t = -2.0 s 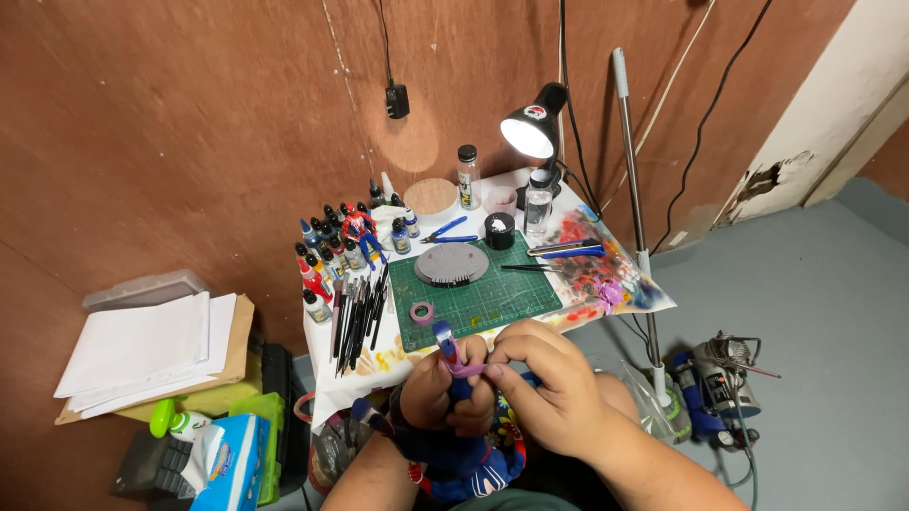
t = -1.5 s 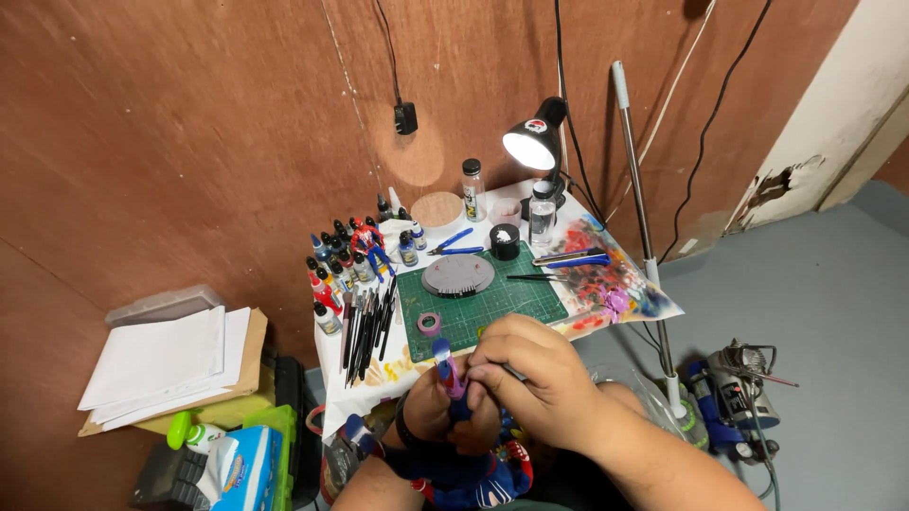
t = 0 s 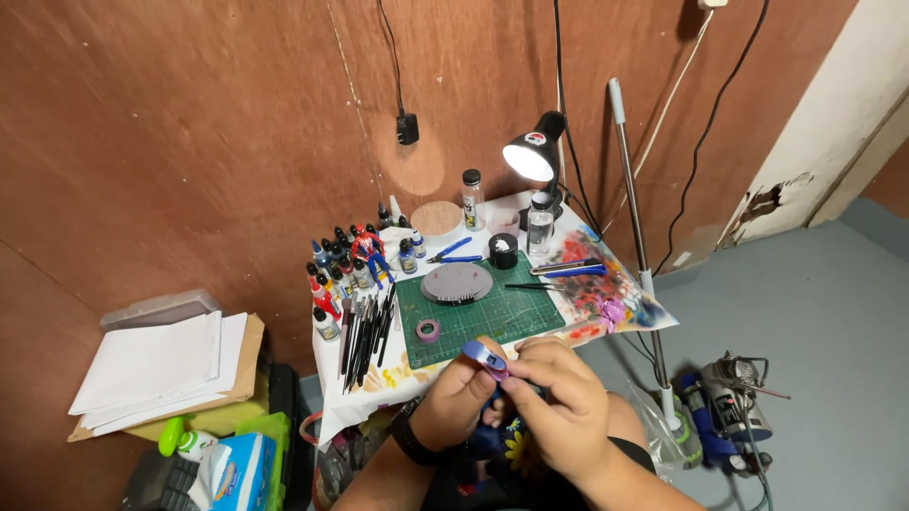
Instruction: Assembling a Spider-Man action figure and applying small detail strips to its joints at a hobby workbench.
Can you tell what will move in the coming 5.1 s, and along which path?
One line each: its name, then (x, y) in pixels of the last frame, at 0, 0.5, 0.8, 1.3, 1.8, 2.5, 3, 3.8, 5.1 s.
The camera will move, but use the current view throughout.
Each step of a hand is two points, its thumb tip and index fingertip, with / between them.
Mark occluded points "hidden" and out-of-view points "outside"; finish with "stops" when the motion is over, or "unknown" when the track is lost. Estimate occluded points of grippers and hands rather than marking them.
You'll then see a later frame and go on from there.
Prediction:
large Spider-Man action figure: (486, 443) (490, 450) (494, 450) (498, 441) (493, 440) (467, 464) (476, 463) (489, 433) (481, 413)
strip of purple masking tape: (498, 373) (494, 373) (495, 373) (505, 362) (504, 358) (483, 385) (493, 381) (505, 347) hidden
left hand: (494, 371)/(503, 376) (492, 377)/(503, 378) (490, 375)/(504, 376) (502, 361)/(511, 366) (499, 362)/(516, 366) (472, 385)/(497, 396) (478, 381)/(504, 397) (501, 355)/(521, 338) (512, 407)/(517, 396)
right hand: (508, 381)/(507, 365) (503, 378)/(503, 368) (504, 376)/(505, 371) (502, 369)/(511, 361) (502, 367)/(510, 362) (487, 392)/(489, 366) (494, 389)/(492, 362) (515, 356)/(514, 319) (572, 390)/(567, 384)

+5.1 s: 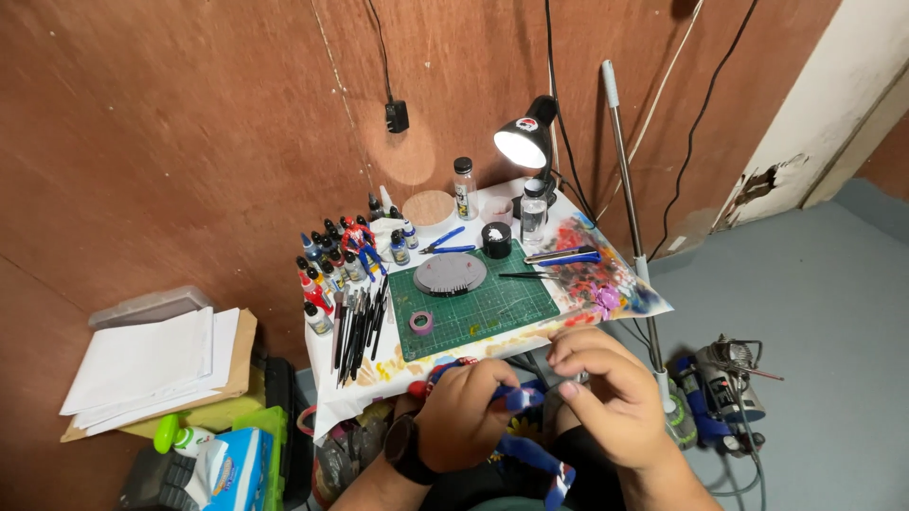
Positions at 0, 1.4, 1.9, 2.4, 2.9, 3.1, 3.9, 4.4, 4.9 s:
large Spider-Man action figure: (476, 405) (397, 399) (400, 395) (404, 391) (405, 389) (405, 389) (406, 389) (403, 388) (391, 374)
left hand: (507, 398)/(511, 387) (520, 444)/(506, 426) (517, 440)/(509, 429) (514, 438)/(509, 430) (512, 438)/(509, 431) (510, 437)/(509, 429) (509, 438)/(509, 430) (503, 434)/(505, 428) (498, 415)/(501, 427)
right hand: (566, 381)/(561, 375) (560, 459)/(553, 448) (562, 459)/(552, 456) (555, 459)/(548, 459) (552, 455)/(546, 460) (550, 455)/(545, 459) (550, 456)/(543, 463) (570, 464)/(535, 463) (600, 476)/(589, 453)

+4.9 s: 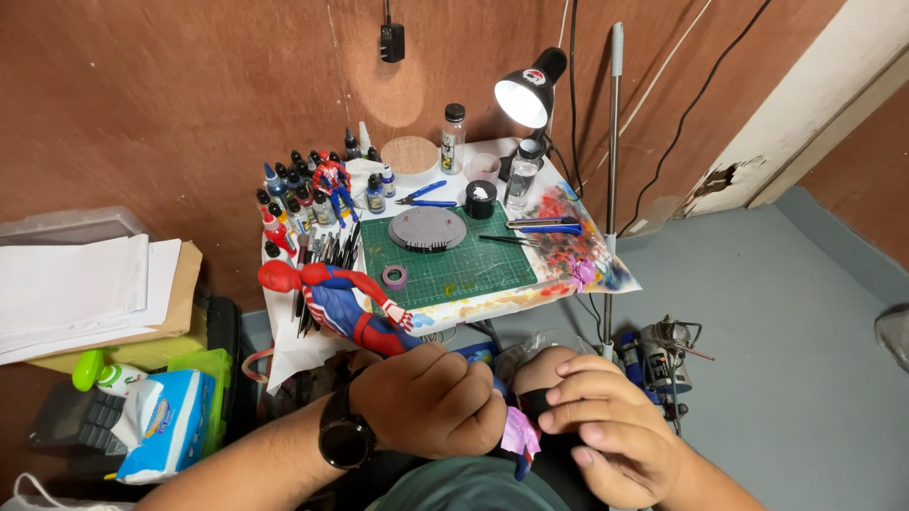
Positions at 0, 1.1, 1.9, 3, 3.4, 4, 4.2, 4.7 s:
large Spider-Man action figure: (372, 332) (374, 320) (444, 385) (450, 413) (452, 412) (454, 393) (452, 399) (456, 417)
strip of purple masking tape: (520, 434) (513, 388) (475, 278) (510, 301) (511, 298) (486, 279) (488, 283) (499, 332)
left hand: (485, 384)/(489, 397) (490, 365)/(484, 363) (472, 287)/(473, 307) (503, 313)/(514, 328) (507, 311)/(511, 328) (482, 294)/(499, 306) (483, 297)/(498, 311) (493, 336)/(510, 351)
right hand: (585, 452)/(586, 431) (571, 429)/(578, 398) (546, 373)/(543, 345) (508, 310)/(524, 265) (511, 309)/(528, 267) (504, 360)/(497, 360) (497, 379)/(498, 392) (501, 380)/(496, 376)

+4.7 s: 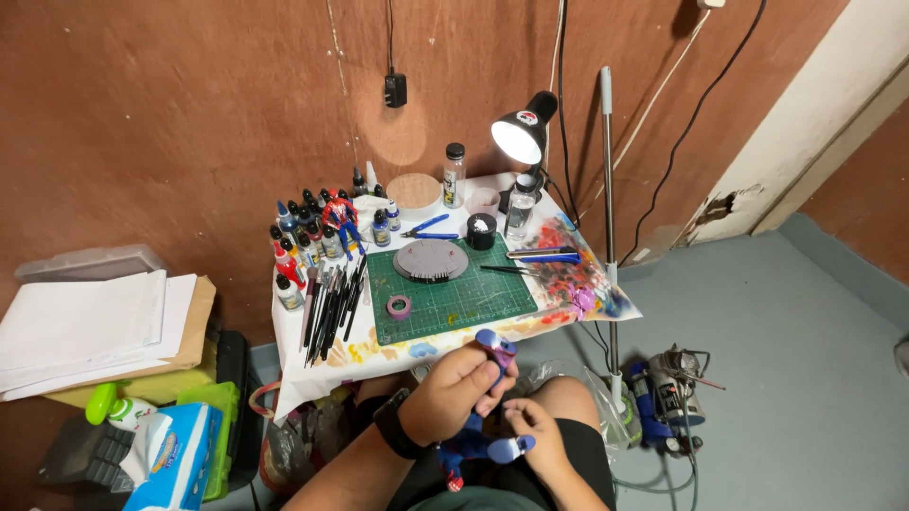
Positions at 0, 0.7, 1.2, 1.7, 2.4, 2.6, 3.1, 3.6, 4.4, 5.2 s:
large Spider-Man action figure: (462, 444) (483, 456) (485, 457) (485, 457) (484, 454) (485, 455) (455, 441) (463, 438) (481, 395) (497, 384)
strip of purple masking tape: (503, 359) (525, 394) (528, 397) (526, 399) (528, 394) (528, 395) (471, 351) (475, 342) (482, 310) (548, 352)
left hand: (496, 363)/(514, 378) (511, 397)/(526, 396) (515, 398)/(526, 400) (519, 399)/(523, 404) (517, 396)/(525, 399) (518, 398)/(521, 406) (459, 363)/(472, 383) (462, 352)/(482, 369) (479, 322)/(495, 329) (483, 397)/(484, 375)
right hand: (509, 411)/(504, 408) (562, 401)/(565, 369) (569, 415)/(573, 380) (566, 423)/(567, 390) (576, 428)/(572, 396) (574, 428)/(569, 394) (535, 408)/(535, 345) (518, 391)/(517, 334) (487, 401)/(489, 375) (487, 415)/(499, 386)

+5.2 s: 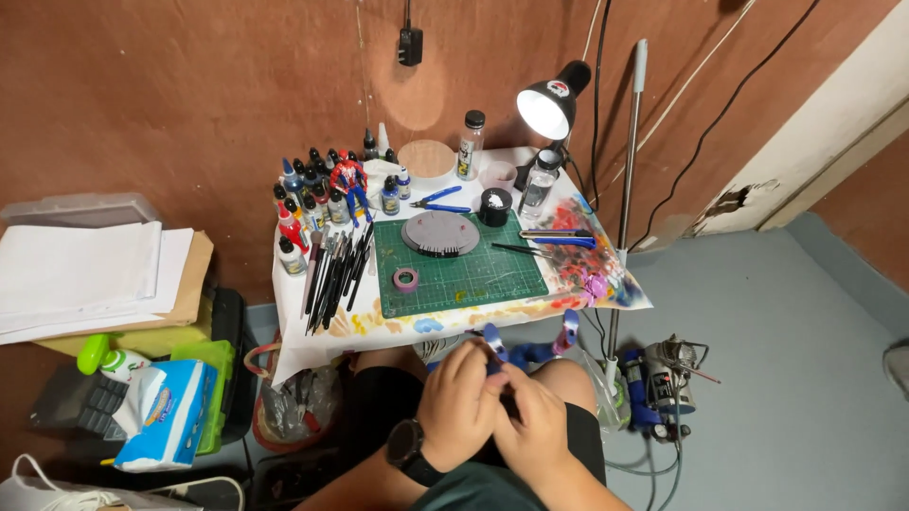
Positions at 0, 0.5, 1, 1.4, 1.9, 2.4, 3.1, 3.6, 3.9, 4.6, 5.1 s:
large Spider-Man action figure: (504, 366) (439, 438) (459, 449) (456, 433) (456, 433) (456, 433) (456, 433) (456, 433) (456, 433) (456, 433) (465, 445)
roll of purple masking tape: (406, 280) (406, 280) (406, 280) (406, 275) (426, 282) (426, 304) hidden hidden hidden (412, 267) (407, 267)
strip of purple masking tape: (564, 339) (549, 456) (555, 470) stops
strip of purple masking tape: hidden hidden hidden hidden (441, 286) (450, 301) (445, 313) (461, 308) (445, 320) (572, 340) (641, 392)
left hand: (490, 378)/(492, 356) (534, 403)/(524, 413) (531, 411)/(510, 416) (419, 290)/(412, 277) (433, 297)/(426, 294) (447, 304)/(429, 313) (453, 305)/(429, 317) (449, 309)/(432, 315) (450, 309)/(428, 324) (423, 277)/(404, 269) (537, 417)/(526, 403)
right hand: (491, 396)/(505, 368) (642, 393)/(636, 383) (527, 274)/(525, 268) (551, 245)/(549, 236) (477, 283)/(473, 269) (461, 296)/(465, 299) (501, 290)/(499, 292) (458, 306)/(456, 304) (459, 313)/(460, 313) (571, 346)/(575, 330) (644, 394)/(648, 393)

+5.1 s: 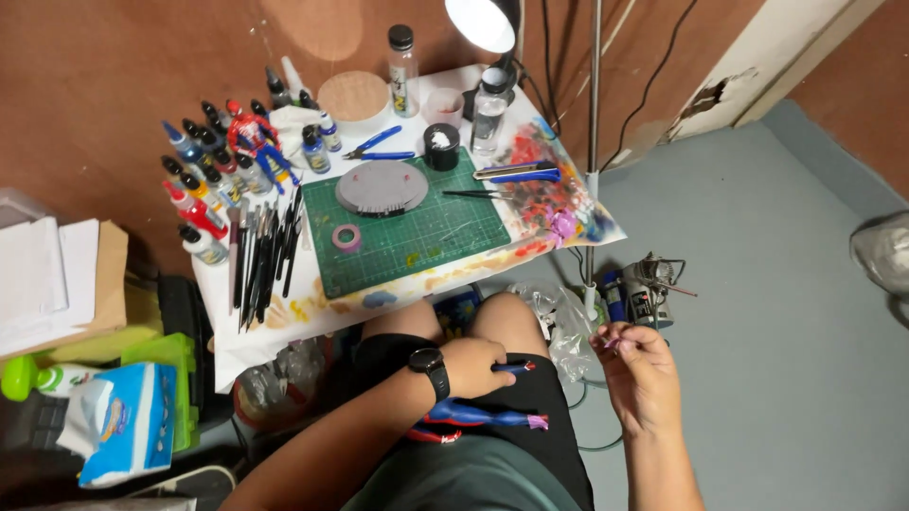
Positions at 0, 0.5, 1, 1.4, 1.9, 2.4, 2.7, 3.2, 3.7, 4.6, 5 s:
large Spider-Man action figure: (443, 413) (441, 391) (473, 409) (470, 420) (469, 425) (471, 423) (470, 427) stops
strip of purple masking tape: (537, 422) (545, 375) (540, 385) (567, 369) (570, 370) (576, 372) (577, 373) (580, 378) stops
strip of purple masking tape: (619, 343) (627, 337) (593, 328) (555, 303) (532, 319) (528, 307) stops
left hand: (513, 376)/(503, 360) (500, 327)/(504, 337) (482, 316)/(511, 320) (500, 310)/(528, 304) (528, 331)/(524, 321) (519, 319)/(523, 319) (515, 313)/(522, 324) (516, 314)/(522, 331) (517, 314)/(516, 335) (520, 314)/(522, 334) (522, 313)/(524, 333)
right hand: (623, 346)/(626, 344) (632, 338)/(640, 329) (583, 339)/(592, 327) (552, 313)/(567, 304) (540, 317)/(544, 315) (537, 311)/(536, 317) (537, 311)/(535, 315) (537, 309)/(535, 317) (542, 308)/(540, 316) stops

